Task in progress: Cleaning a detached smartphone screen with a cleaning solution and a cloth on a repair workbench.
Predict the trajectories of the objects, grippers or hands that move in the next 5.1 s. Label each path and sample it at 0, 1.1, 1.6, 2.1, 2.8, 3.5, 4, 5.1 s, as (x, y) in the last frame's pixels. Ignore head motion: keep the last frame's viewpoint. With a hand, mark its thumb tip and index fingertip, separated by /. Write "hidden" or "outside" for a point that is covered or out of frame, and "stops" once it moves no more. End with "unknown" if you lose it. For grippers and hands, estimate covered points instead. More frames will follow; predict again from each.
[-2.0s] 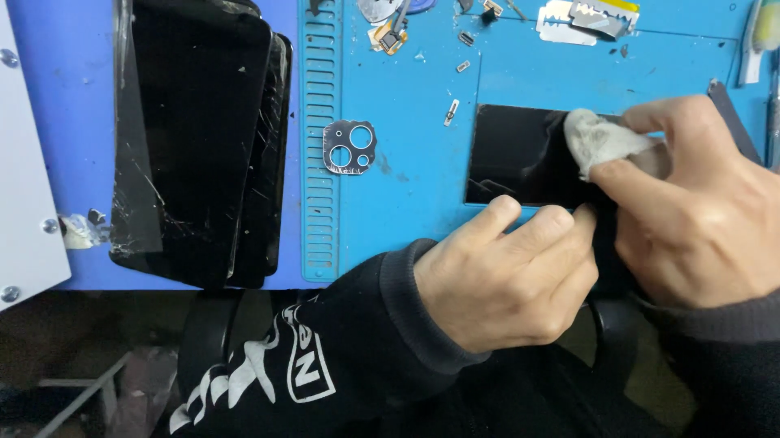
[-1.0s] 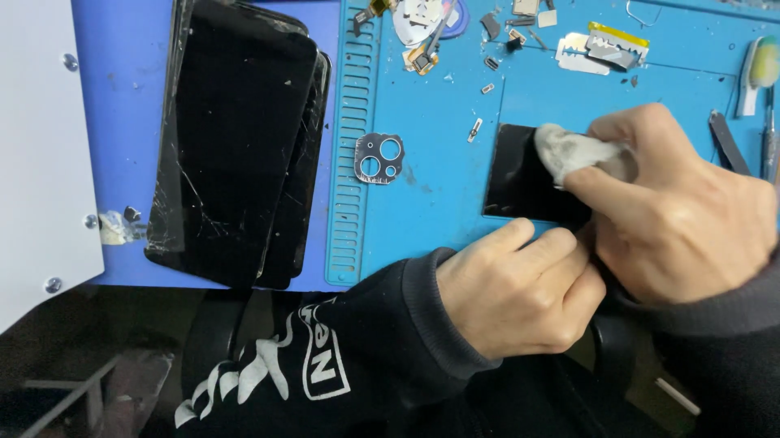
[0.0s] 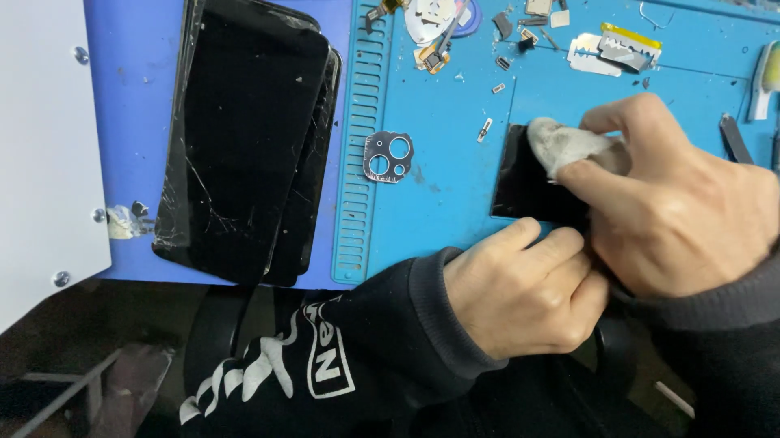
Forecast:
white cleaning cloth: (570, 150) (563, 150) (546, 147) (556, 156) (551, 157) (551, 161) (554, 148) (561, 166)
right hand: (610, 193)/(572, 170) (604, 191)/(556, 169) (591, 192)/(547, 170) (591, 193)/(549, 169) (583, 198)/(548, 175) (584, 197)/(550, 179) (592, 195)/(549, 168) (595, 203)/(548, 170)

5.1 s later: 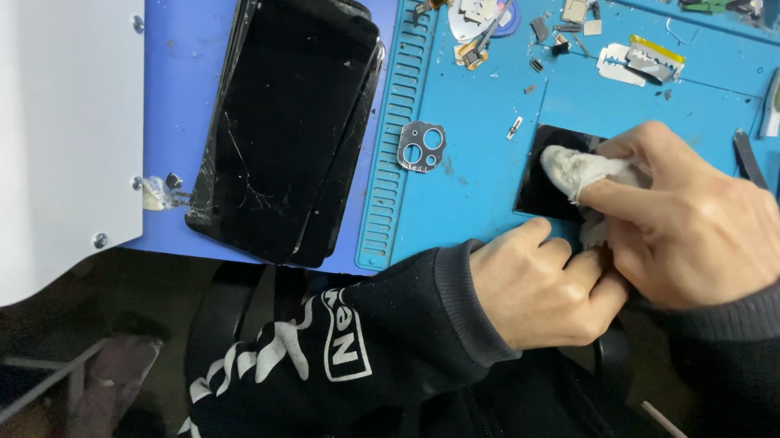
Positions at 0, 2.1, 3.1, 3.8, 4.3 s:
black detached phone display panel: (590, 187) (653, 196) (647, 229) (621, 192) (563, 213)
white cleaning cloth: (585, 174) hidden (749, 288) (714, 253) (699, 248)
left hand: (588, 290)/(566, 292) (647, 278)/(654, 248) (622, 222)/(691, 204) (578, 220)/(536, 128) (530, 269)/(542, 134)

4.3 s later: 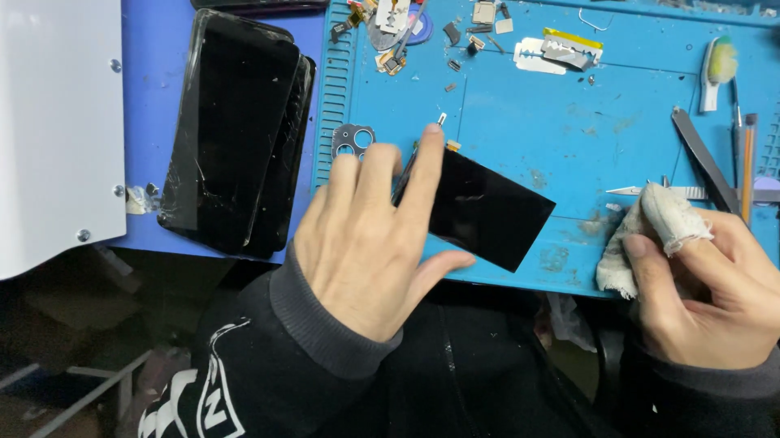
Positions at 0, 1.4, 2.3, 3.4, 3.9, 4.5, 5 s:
black detached phone display panel: (475, 204) (506, 202) (496, 204) (493, 211) stops
white cleaning cloth: (651, 234) (666, 254) (650, 283) (585, 250) (588, 251) (593, 211) (590, 206)
left hand: (458, 265)/(433, 127) (510, 251)/(531, 173) (513, 253)/(529, 166) (512, 256)/(522, 174) stops
right hand: (637, 240)/(649, 212) (644, 257)/(668, 225) (644, 314)/(634, 277) (597, 285)/(579, 258) (599, 289)/(585, 254) (600, 258)/(588, 237) (598, 251)/(584, 229)

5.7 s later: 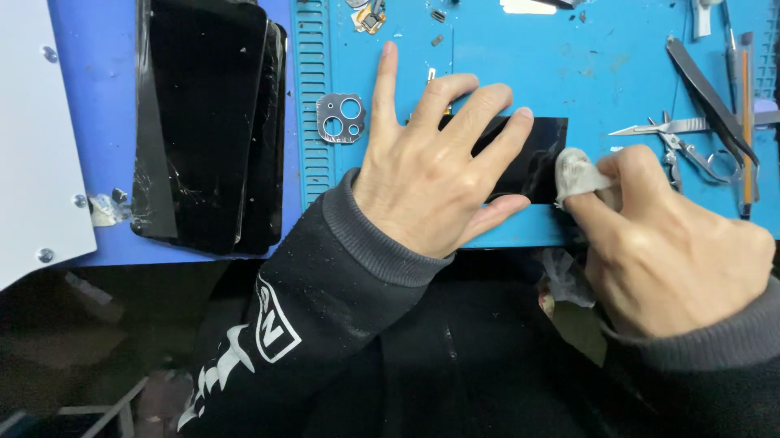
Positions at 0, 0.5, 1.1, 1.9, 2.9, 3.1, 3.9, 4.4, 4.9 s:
white cleaning cloth: (584, 178) (584, 175) (582, 146) (583, 145) (571, 166) (572, 162) (576, 146) (583, 148) (576, 144)
right hand: (604, 218)/(579, 180) (603, 194)/(586, 175) (600, 186)/(577, 165) (601, 185)/(577, 159) (602, 194)/(569, 176) (597, 194)/(567, 176) (598, 190)/(567, 166) (605, 185)/(577, 171) (602, 184)/(573, 166)

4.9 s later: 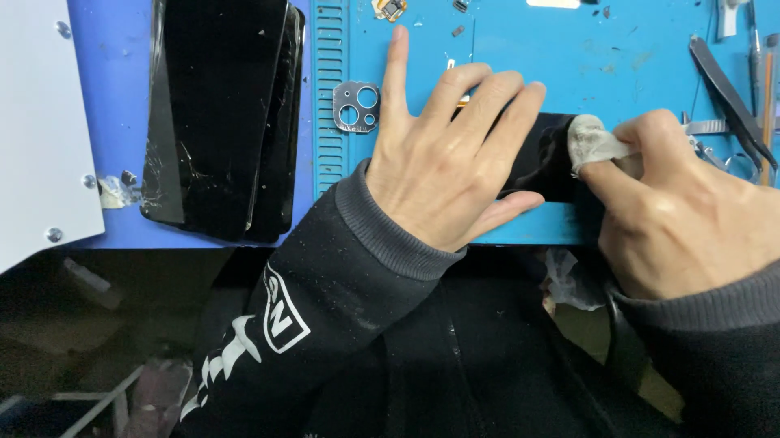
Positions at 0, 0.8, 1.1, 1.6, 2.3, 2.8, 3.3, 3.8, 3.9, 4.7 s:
white cleaning cloth: (598, 144) (589, 136) (597, 135) (574, 130) (569, 127) (625, 135) (566, 137) (581, 131) (541, 130) (668, 126)
left hand: (530, 201)/(532, 100) (496, 206)/(482, 112) (498, 206)/(480, 112) (501, 205)/(487, 113) (500, 204)/(490, 113) (498, 203)/(487, 116) (497, 205)/(487, 118) (499, 208)/(481, 108) (499, 211)/(482, 102) (475, 218)/(456, 98)
right hand: (623, 185)/(594, 165) (625, 180)/(575, 146) (613, 176)/(575, 144) (601, 176)/(556, 143) (603, 167)/(567, 144) (645, 176)/(612, 148) (617, 186)/(571, 146) (608, 175)/(562, 141) (592, 172)/(549, 144) (681, 157)/(652, 125)

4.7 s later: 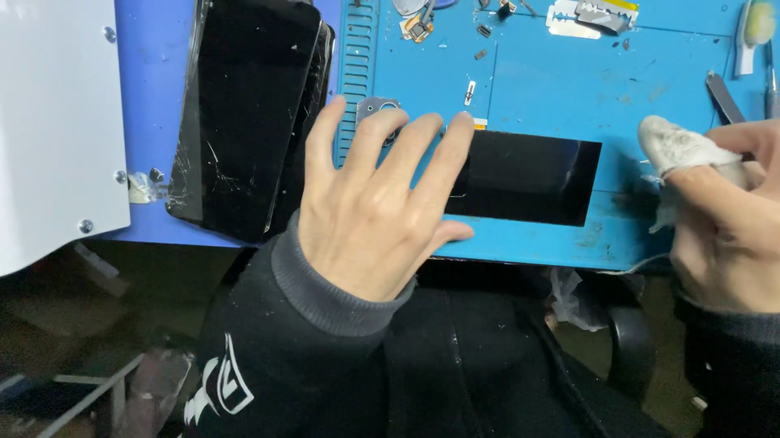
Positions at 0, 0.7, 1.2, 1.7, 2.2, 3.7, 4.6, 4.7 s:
black detached phone display panel: (517, 175) (566, 195) (563, 195) (580, 209) (583, 196) stops
white cleaning cloth: (682, 155) (671, 168) (695, 167) (710, 175) (722, 178) (625, 178) (577, 167) (593, 169)
left hand: (478, 240)/(464, 120) (490, 241)/(525, 159) (508, 244)/(492, 129) (510, 249)/(552, 158) (524, 233)/(550, 122) (530, 235)/(539, 138) (531, 239)/(532, 136) (530, 238)/(530, 136)
right hand: (695, 187)/(667, 153) (677, 199)/(646, 154) (682, 196)/(670, 147) (687, 205)/(684, 164) (714, 206)/(703, 174) (659, 226)/(606, 178) (617, 218)/(587, 181) (610, 209)/(585, 187)

